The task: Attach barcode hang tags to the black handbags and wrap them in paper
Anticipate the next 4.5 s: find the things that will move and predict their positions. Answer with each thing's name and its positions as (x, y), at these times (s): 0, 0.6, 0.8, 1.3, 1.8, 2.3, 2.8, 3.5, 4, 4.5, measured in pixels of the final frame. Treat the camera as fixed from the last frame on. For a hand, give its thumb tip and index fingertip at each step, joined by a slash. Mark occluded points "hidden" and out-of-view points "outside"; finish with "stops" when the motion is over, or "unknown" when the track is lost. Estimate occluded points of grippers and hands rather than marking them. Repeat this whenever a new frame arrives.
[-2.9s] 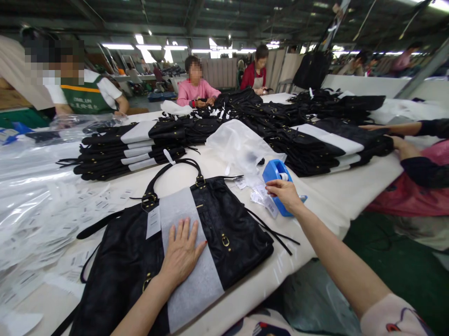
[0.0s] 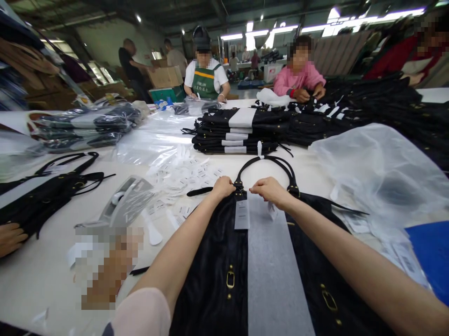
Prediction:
white barcode hang tag: (272, 211) (265, 213) (268, 213) (268, 211) (269, 208) (269, 210) (269, 211) (260, 210) (253, 209) (250, 211)
left hand: (234, 188)/(233, 188) (237, 189)/(240, 185) (234, 192)/(234, 191) (238, 195)/(234, 192) (234, 190)/(235, 193) (236, 184)/(237, 185) (237, 191)/(240, 188) (236, 188)/(235, 187) (229, 180)/(228, 180) (225, 179)/(226, 177)
right hand: (251, 189)/(251, 193) (243, 191)/(244, 194) (244, 193)/(244, 195) (242, 190)/(243, 193) (240, 189)/(241, 192) (240, 187)/(244, 192) (241, 188)/(243, 192) (240, 189)/(242, 193) (240, 192)/(242, 190) (237, 192)/(239, 190)

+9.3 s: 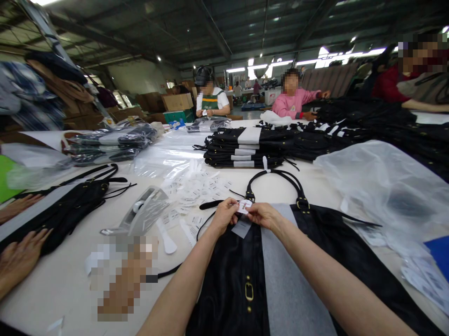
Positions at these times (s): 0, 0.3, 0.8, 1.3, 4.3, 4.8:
black handbag with white paper band: (282, 273) (282, 273) (282, 273) (282, 273) (286, 258) (291, 259)
white barcode hang tag: (244, 206) (243, 204) (239, 205) (231, 209) (248, 219) (248, 219)
left hand: (240, 205)/(238, 206) (243, 212)/(241, 212) (249, 216)/(250, 210) (235, 212)/(235, 214) unknown
right hand: (245, 210)/(245, 206) (244, 210)/(246, 205) (243, 207)/(245, 206) (250, 205)/(249, 203) (417, 298)/(406, 296) (412, 261)/(399, 255)

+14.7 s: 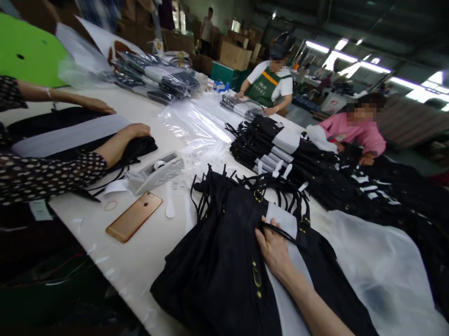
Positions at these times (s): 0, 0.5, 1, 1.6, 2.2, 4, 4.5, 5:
stack of black handbags: hidden (266, 301) (262, 309) outside (266, 325) outside hidden hidden

